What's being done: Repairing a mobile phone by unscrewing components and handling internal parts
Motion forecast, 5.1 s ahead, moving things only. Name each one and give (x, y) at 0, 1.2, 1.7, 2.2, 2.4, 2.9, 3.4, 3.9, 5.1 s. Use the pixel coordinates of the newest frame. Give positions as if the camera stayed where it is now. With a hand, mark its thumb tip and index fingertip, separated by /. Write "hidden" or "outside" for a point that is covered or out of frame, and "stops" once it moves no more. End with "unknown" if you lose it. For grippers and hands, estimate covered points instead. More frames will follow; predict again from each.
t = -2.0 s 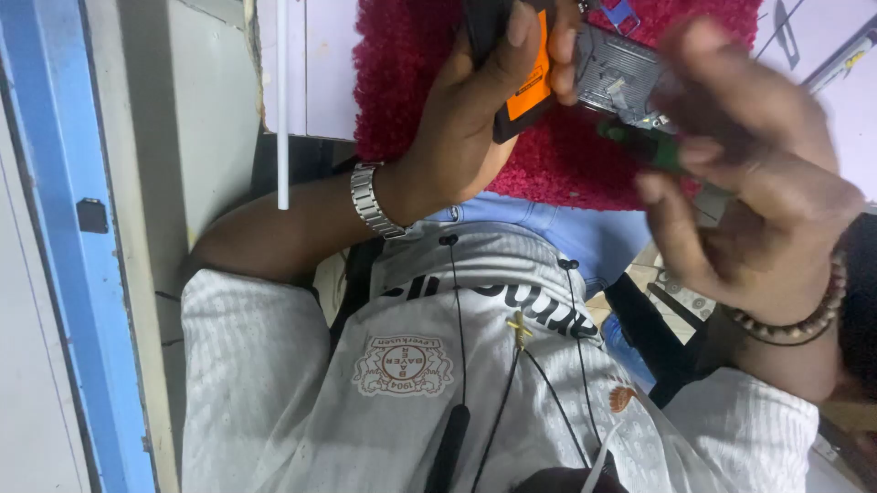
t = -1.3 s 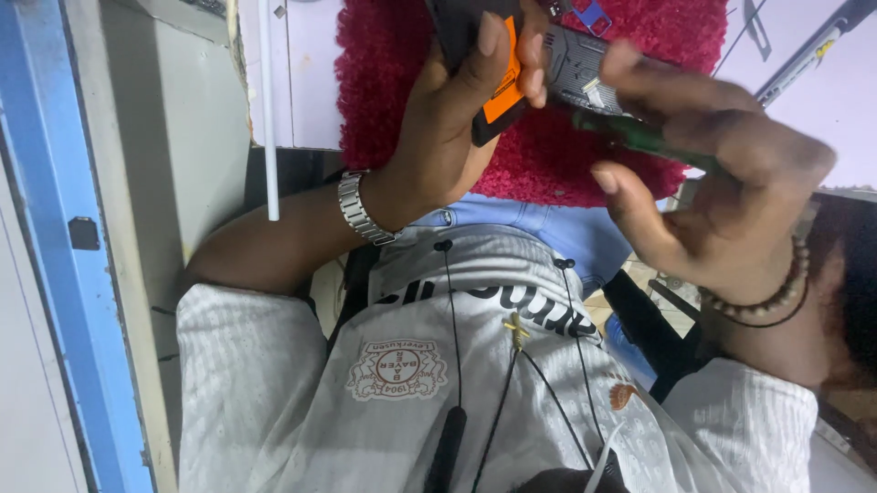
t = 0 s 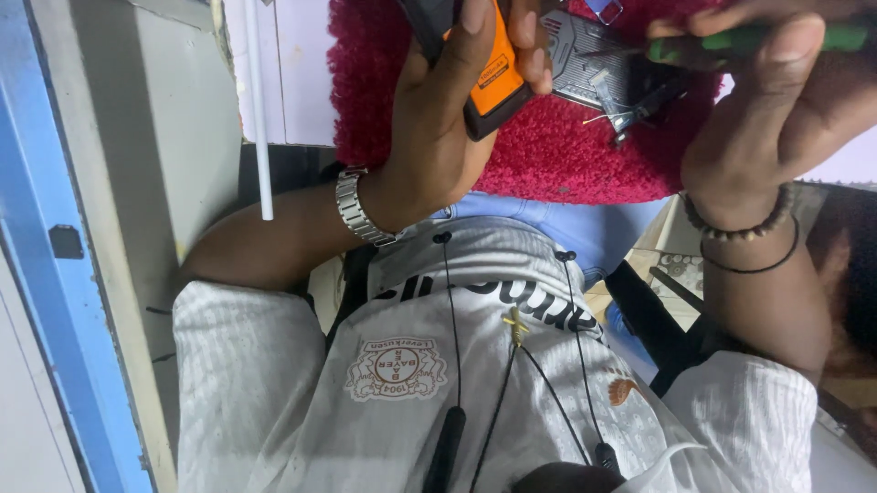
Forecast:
black phone with orange battery: (463, 41) (466, 47) (461, 47) (460, 45) (458, 45) (462, 47) (468, 42) (480, 32) (482, 20)
green and black screwdriver: (713, 48) (646, 176) (620, 164) (609, 167) (606, 168) (590, 183) (583, 179) (580, 165) (574, 160)
left hand: (481, 13)/(516, 37) (483, 11)/(520, 38) (483, 16)/(516, 41) (479, 11)/(519, 44) (477, 9)/(518, 42) (483, 9)/(522, 43) (487, 9)/(523, 36) (469, 17)/(530, 31) outside/(533, 20)
right hand: (812, 30)/(752, 15) (717, 198)/(828, 225) (669, 181)/(634, 133) (668, 188)/(755, 178) (664, 190)/(764, 200) (632, 210)/(688, 208) (582, 233)/(680, 239) (637, 236)/(625, 196) (603, 200)/(613, 138)

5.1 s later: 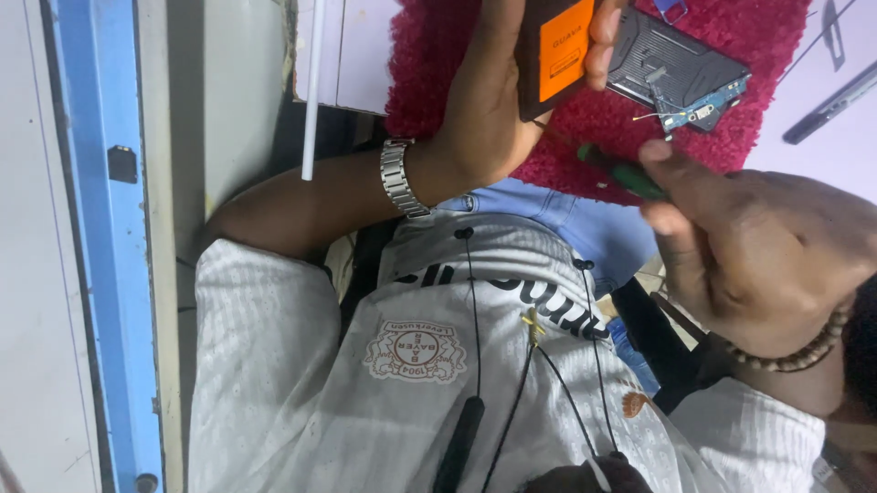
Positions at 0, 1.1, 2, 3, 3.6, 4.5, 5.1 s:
black phone with orange battery: (558, 25) (545, 31) (572, 44) (583, 41) (580, 44) (593, 34) (599, 37)
green and black screwdriver: (619, 168) (767, 56) (800, 116) (794, 130) (793, 131) (724, 180) (676, 177)
left hand: outside/(603, 30) outside/(590, 40) (626, 78)/(647, 67) (638, 106)/(655, 25) (638, 109)/(656, 25) (652, 138)/(663, 15) (645, 135)/(658, 14)
right hand: (646, 208)/(658, 151) (849, 54)/(757, 57) outside outside outside/(876, 132) (808, 240)/(779, 183) (691, 234)/(768, 240)

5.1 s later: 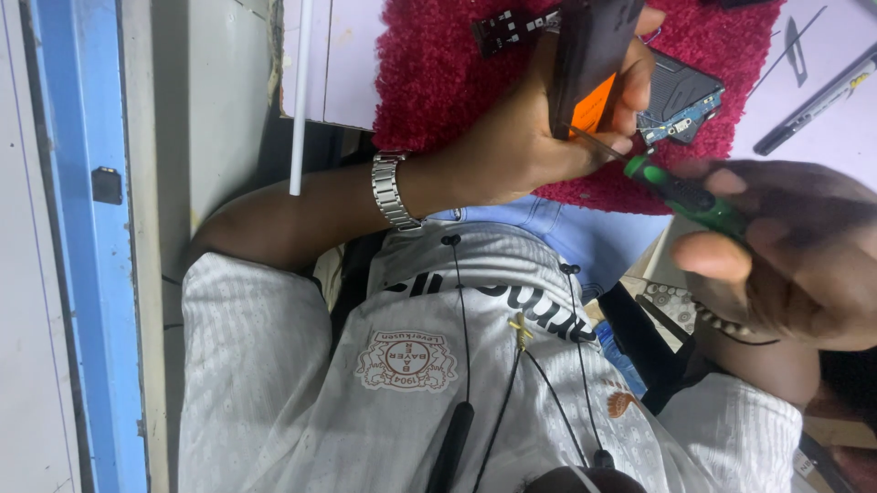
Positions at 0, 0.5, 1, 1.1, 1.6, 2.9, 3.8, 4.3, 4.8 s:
black phone with orange battery: (593, 49) (580, 40) (578, 43) (584, 45) (589, 50) (549, 54) (556, 54) (555, 55) (574, 62)
green and black screwdriver: (669, 186) (658, 176) (652, 177) (652, 186) (671, 182) hidden (739, 53) (741, 49) (784, 77)
left hand: (638, 145)/(651, 28) (632, 131)/(647, 21) (634, 130)/(648, 21) (635, 132)/(647, 26) (635, 131)/(659, 39) (557, 37)/(596, 62) (584, 32)/(606, 75) (578, 31)/(605, 56) (569, 34)/(634, 75)
right hand: (684, 242)/(756, 248) (758, 308)/(711, 207) (704, 246)/(711, 200) (711, 255)/(692, 202) (677, 260)/(737, 168) outside/(821, 64) (840, 11)/(789, 24) outside/(789, 17) outside/(833, 54)

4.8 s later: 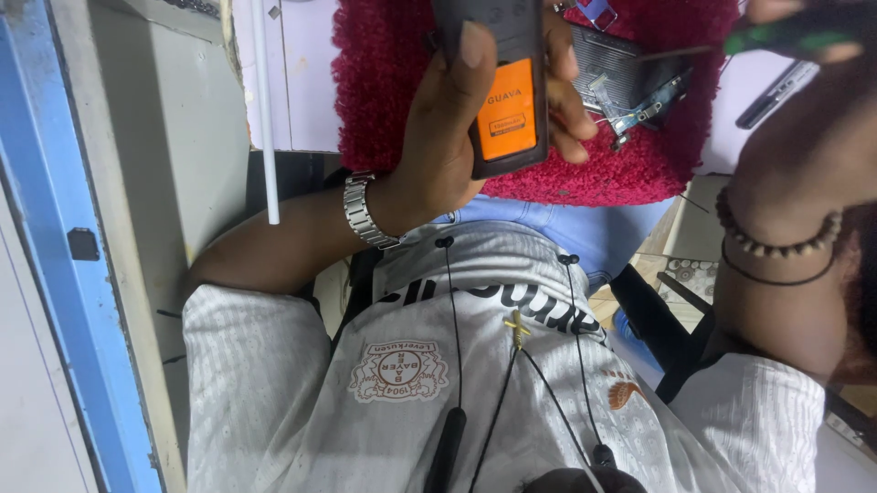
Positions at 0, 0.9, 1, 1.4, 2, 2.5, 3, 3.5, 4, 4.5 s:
black phone with orange battery: (496, 66) (542, 81) (542, 81) (547, 86) (547, 86) (543, 83) (539, 77) stops
green and black screwdriver: (761, 38) (732, 109) (733, 112) (734, 105) (731, 108) (738, 100) (759, 116) (756, 118) (752, 127) (731, 151)
left hand: (473, 43)/(569, 68) (478, 44)/(598, 104) (479, 42)/(600, 105) (482, 50)/(603, 109) (482, 49)/(581, 64) (577, 133)/(572, 66) (593, 131)/(596, 70) (598, 131)/(593, 98) (589, 116)/(594, 95) (526, 76)/(595, 77)
right hand: outside/(812, 7) (871, 119)/(792, 76) outside/(794, 78) outside/(797, 70) outside/(795, 73) outside/(805, 68) outside/(843, 86) outside/(826, 86) outside/(852, 129) (800, 221)/(838, 164)

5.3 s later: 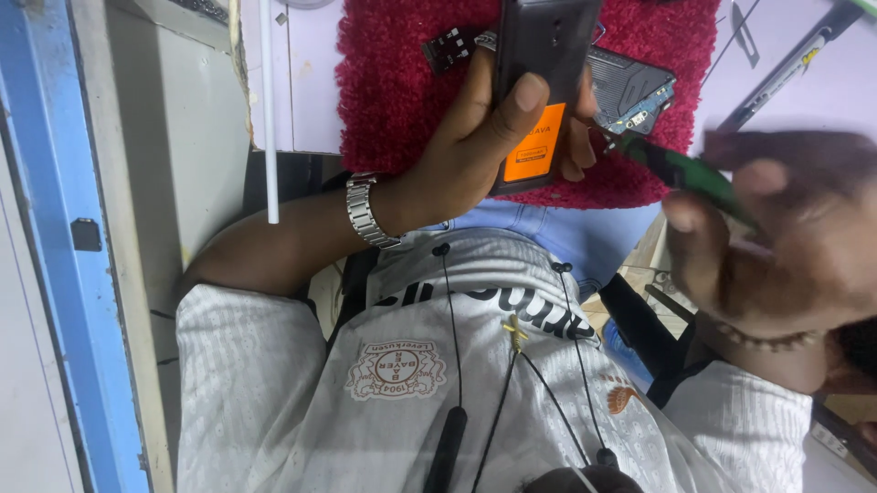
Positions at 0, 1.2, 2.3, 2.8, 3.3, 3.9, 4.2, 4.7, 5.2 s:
black phone with orange battery: (540, 85) (544, 91) (517, 61) (519, 62) (535, 74) (555, 98) stops
green and black screwdriver: (669, 166) (650, 168) hidden hidden (703, 7) (789, 42) (778, 32) (779, 34) (718, 108)
left hand: (539, 90)/(578, 85) (497, 78)/(558, 106) (522, 39)/(565, 79) (528, 42)/(567, 84) (552, 63)/(574, 99) (573, 114)/(566, 94) (571, 113)/(570, 101) (570, 115)/(569, 107) (572, 108)/(567, 111)
right hand: (691, 205)/(722, 226) (630, 206)/(684, 174) unknown

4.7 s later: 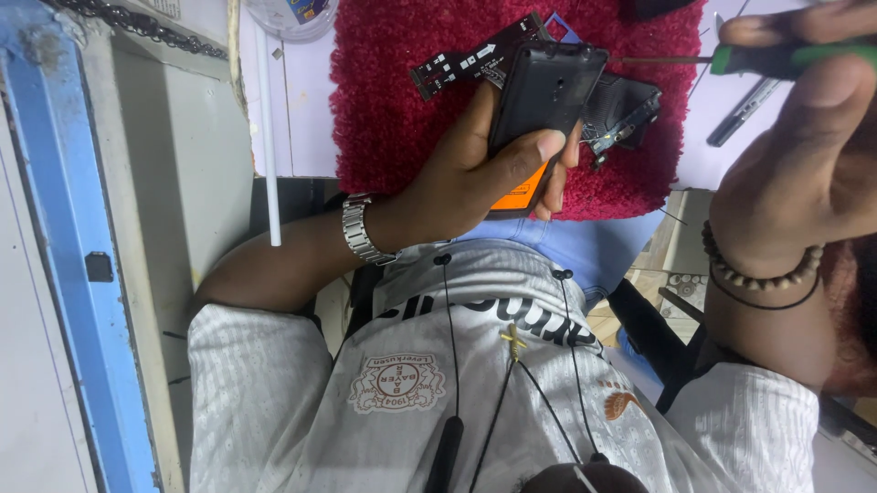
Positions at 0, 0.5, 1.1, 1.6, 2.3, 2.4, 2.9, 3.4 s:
black phone with orange battery: (539, 123) (534, 123) (550, 129) (549, 127) (545, 121) (546, 121) (484, 105) (582, 273)
green and black screwdriver: (754, 59) (702, 127) (756, 116) (751, 112) (741, 105) (725, 107) (776, 45) (702, 77)
left hand: (552, 143)/(553, 132) (554, 135)/(551, 136) (568, 146)/(561, 136) (569, 146)/(563, 145) (562, 137)/(555, 128) (563, 133)/(553, 127) (499, 99)/(536, 95) (572, 307)/(624, 244)
right hand: (850, 77)/(803, 34) (742, 148)/(775, 92) (754, 155)/(850, 111) unknown

